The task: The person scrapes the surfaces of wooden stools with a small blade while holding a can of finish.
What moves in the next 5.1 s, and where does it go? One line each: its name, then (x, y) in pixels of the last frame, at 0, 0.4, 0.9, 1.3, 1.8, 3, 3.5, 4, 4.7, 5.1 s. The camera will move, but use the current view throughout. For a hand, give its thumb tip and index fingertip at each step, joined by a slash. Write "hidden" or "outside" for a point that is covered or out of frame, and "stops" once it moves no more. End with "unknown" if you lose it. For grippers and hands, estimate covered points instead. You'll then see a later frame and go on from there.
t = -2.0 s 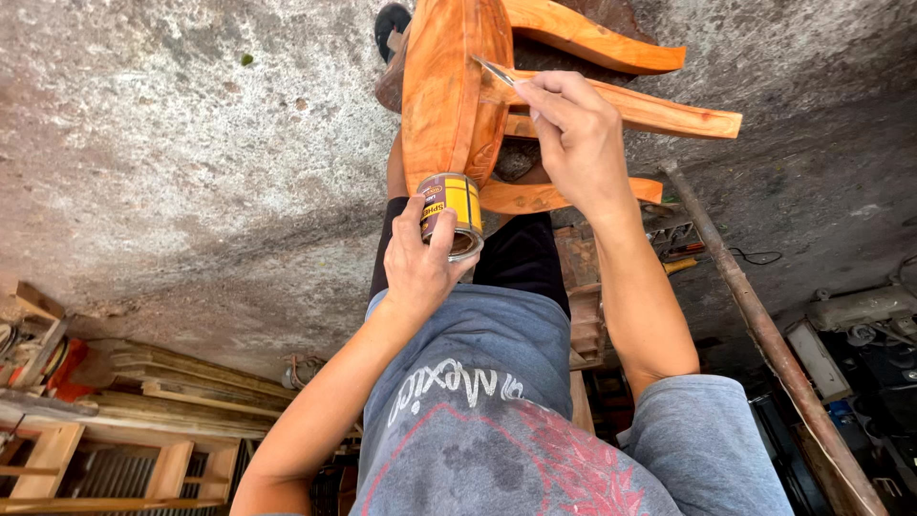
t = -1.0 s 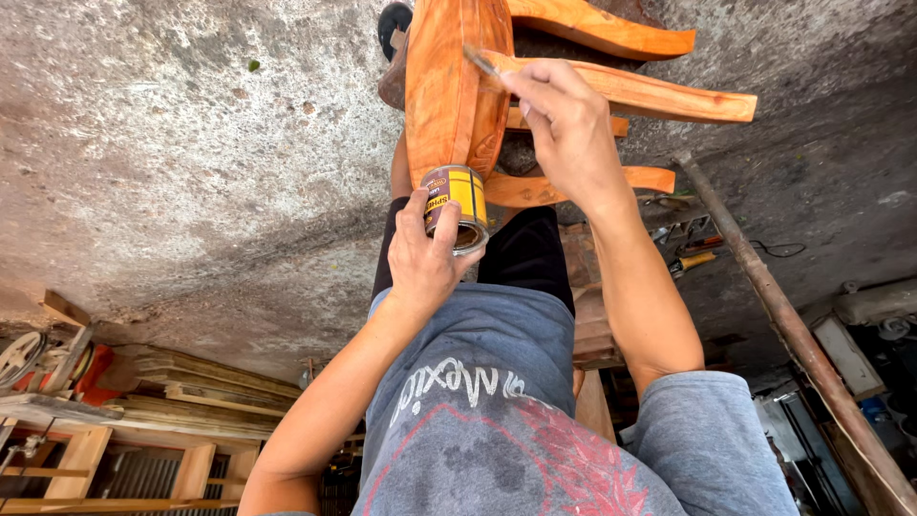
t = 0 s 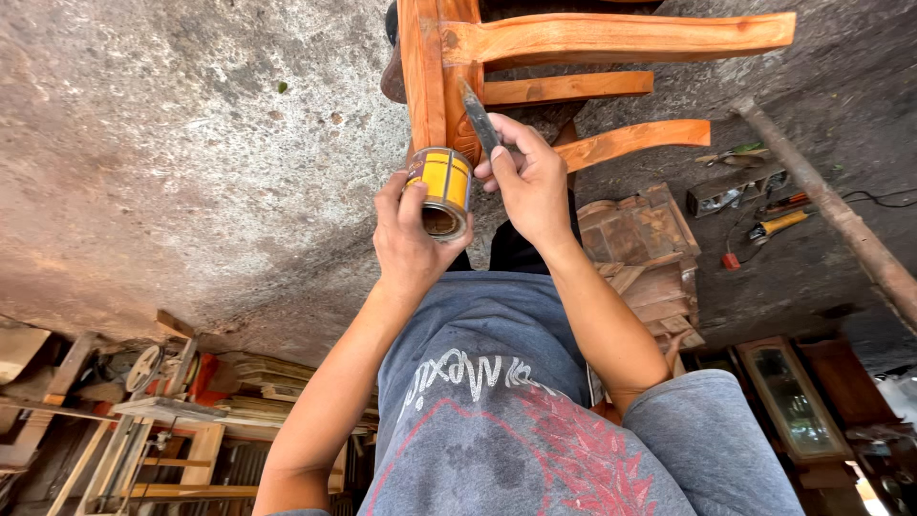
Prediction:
small yellow-labeled can of finish: (438, 192) (441, 194) (422, 134) (423, 140) (530, 217) (536, 215) (538, 211) (541, 206) (537, 215) (535, 212)
small dark scraping blade: (481, 122) (483, 104) (591, 125) (637, 133) (662, 168) (593, 76) (608, 65) (616, 40) (618, 51) (577, 84)
left hand: (468, 219)/(418, 182) (468, 216)/(418, 180) (452, 164)/(376, 111) (465, 151)/(381, 119) (559, 234)/(528, 213) (556, 204)/(501, 224) (551, 203)/(502, 221) (552, 201)/(504, 214) (547, 206)/(502, 225) (548, 206)/(513, 221)
right hand: (497, 150)/(489, 117) (491, 136)/(492, 108) (592, 143)/(597, 125) (645, 148)/(644, 125) (673, 175)/(663, 156) (613, 65)/(571, 94) (621, 52)/(577, 82) (633, 29)/(590, 59) (634, 35)/(598, 58) (611, 78)/(580, 87)

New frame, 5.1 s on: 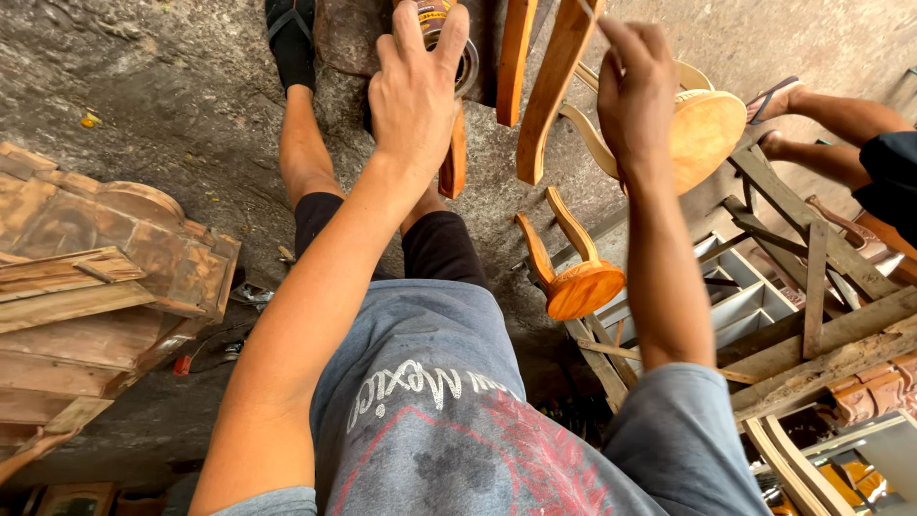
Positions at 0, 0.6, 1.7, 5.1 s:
small dark scraping blade: (599, 24) (580, 27) outside hidden
left hand: (429, 67)/(451, 11) (447, 92)/(461, 12) (456, 87)/(468, 5) (460, 78)/(474, 4)
right hand: (610, 52)/(601, 27) (582, 39)/(584, 9) (579, 11)/outside outside

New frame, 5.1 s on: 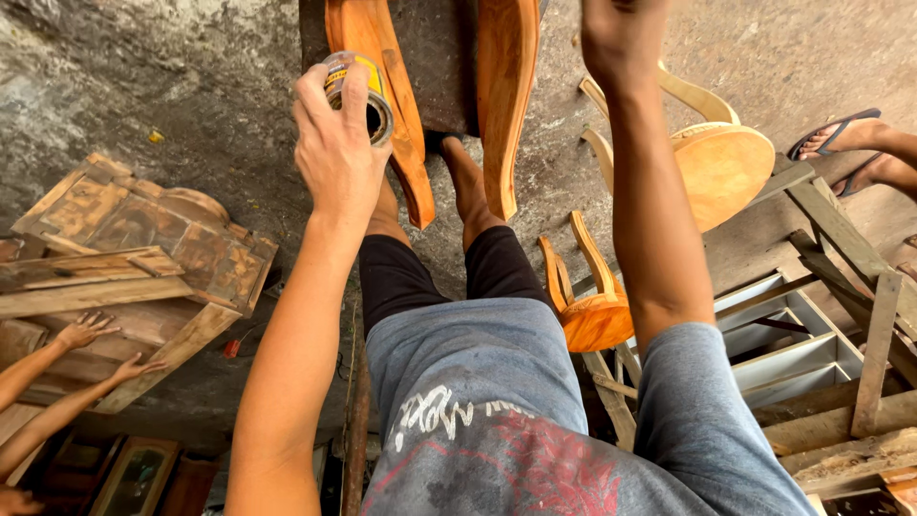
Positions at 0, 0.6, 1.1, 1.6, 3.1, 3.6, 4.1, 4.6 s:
small yellow-labeled can of finish: (358, 97) (360, 98) (360, 99) (378, 132) (587, 249) (568, 242) (506, 231) (492, 227)
small dark scraping blade: hidden (495, 32) (468, 43) (439, 153) (588, 306) (581, 285) (525, 275) (512, 273)
orange round wooden stool with curved legs: (437, 36) (437, 36) (437, 36) (437, 36) (456, 77) (440, 53) (371, 40) (367, 61)
left hand: (379, 126)/(360, 65) (383, 140)/(362, 65) (384, 133)/(356, 67) (393, 170)/(370, 98) (440, 21)/(421, 5) (370, 66)/(376, 22) (281, 79)/(300, 41) (274, 85)/(280, 42)
right hand: outside/(586, 12) (493, 58)/(495, 33) (478, 57)/(477, 32) (407, 162)/(423, 133) (581, 272)/(585, 257) (558, 268)/(572, 252) (498, 261)/(517, 228) (481, 256)/(503, 219)

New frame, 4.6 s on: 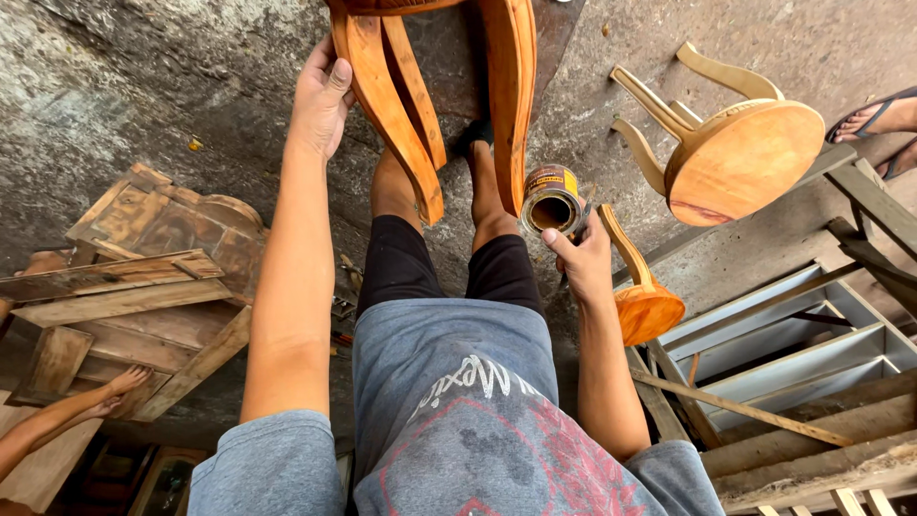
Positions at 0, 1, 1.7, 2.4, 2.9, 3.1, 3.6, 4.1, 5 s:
small yellow-labeled can of finish: (552, 201) (514, 246) (363, 287) (462, 386) (263, 198) (23, 32) outside outside outside
small dark scraping blade: (573, 247) (546, 259) (397, 292) (487, 424) (490, 195) (484, 214) (470, 263) (453, 317) (497, 315)
orange round wooden stool with curved legs: (430, 40) (453, 89) (453, 89) (453, 89) (453, 89) (468, 0) outside (439, 125) (454, 205)
left hand: (341, 68)/(341, 30) (511, 272)/(514, 222) (360, 313)/(364, 265) (455, 396)/(482, 364) (282, 253)/(264, 150) (80, 112)/outside outside unknown
right hand: (543, 229)/(561, 194) (512, 277)/(524, 228) (359, 315)/(392, 262) (494, 432)/(492, 430) (456, 190)/(471, 175) outside/(440, 18) (425, 87)/(440, 96) (482, 292)/(466, 269) (505, 304)/(490, 281)

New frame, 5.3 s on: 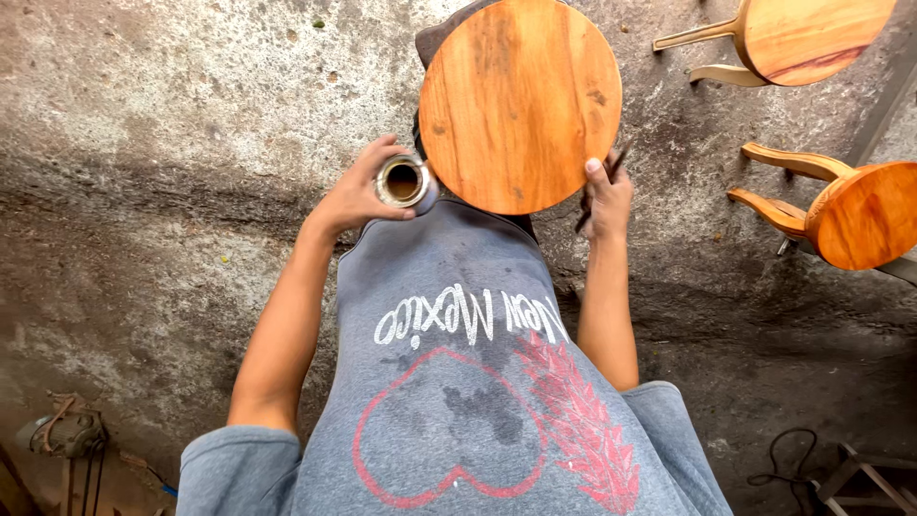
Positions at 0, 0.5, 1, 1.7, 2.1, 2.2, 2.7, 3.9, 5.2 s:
small yellow-labeled can of finish: (407, 183) (439, 130) (417, 151) (415, 140) (414, 132) (425, 131) (463, 155) (331, 55) (324, 42)
small dark scraping blade: (606, 181) (628, 189) (618, 139) (640, 147) (653, 151) (655, 161) (588, 187) (439, 40) (441, 37)
left hand: (412, 218)/(407, 151) (439, 155)/(442, 103) (423, 183)/(422, 123) (423, 177)/(403, 110) (430, 168)/(400, 93) (443, 168)/(413, 93) (476, 187)/(461, 122) (343, 97)/(330, 16) (334, 89)/(330, 3)
right hand: (591, 160)/(597, 150) (604, 170)/(619, 147) (595, 126)/(605, 101) (609, 126)/(639, 99) (638, 158)/(659, 141) (644, 174)/(666, 150) (595, 209)/(604, 187) (451, 73)/(449, 48) (448, 74)/(446, 47)

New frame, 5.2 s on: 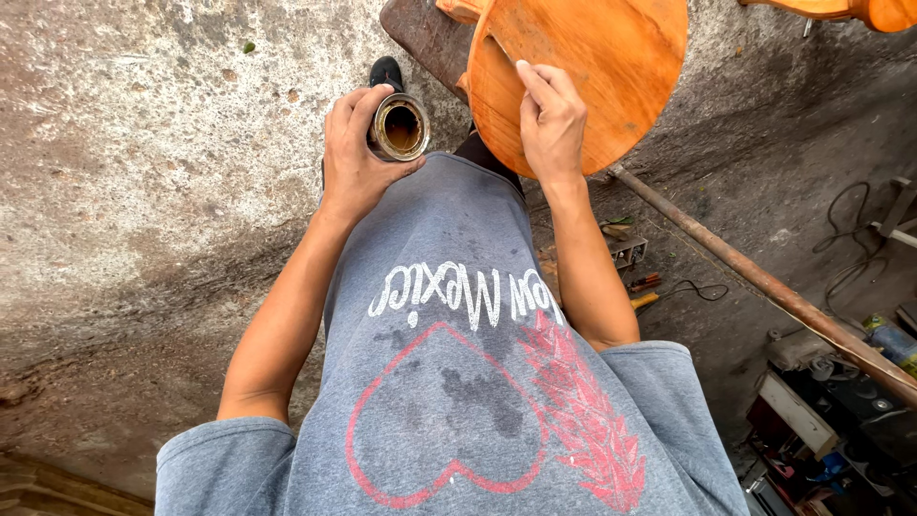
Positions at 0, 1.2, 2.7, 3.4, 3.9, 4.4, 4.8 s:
small yellow-labeled can of finish: (397, 128) (458, 132) (443, 141) (466, 133) (513, 130) stops
small dark scraping blade: (509, 56) (555, 180) (540, 164) (638, 143) (632, 143) stops
left hand: (422, 165)/(389, 88) (468, 168)/(460, 94) (457, 177)/(442, 103) (480, 172)/(463, 93) (519, 163)/(518, 92) stops
right hand: (530, 90)/(521, 65) (566, 196)/(567, 178) (552, 185)/(552, 164) (636, 172)/(646, 149) (627, 174)/(640, 153) (626, 171)/(636, 149) (627, 167)/(635, 145)

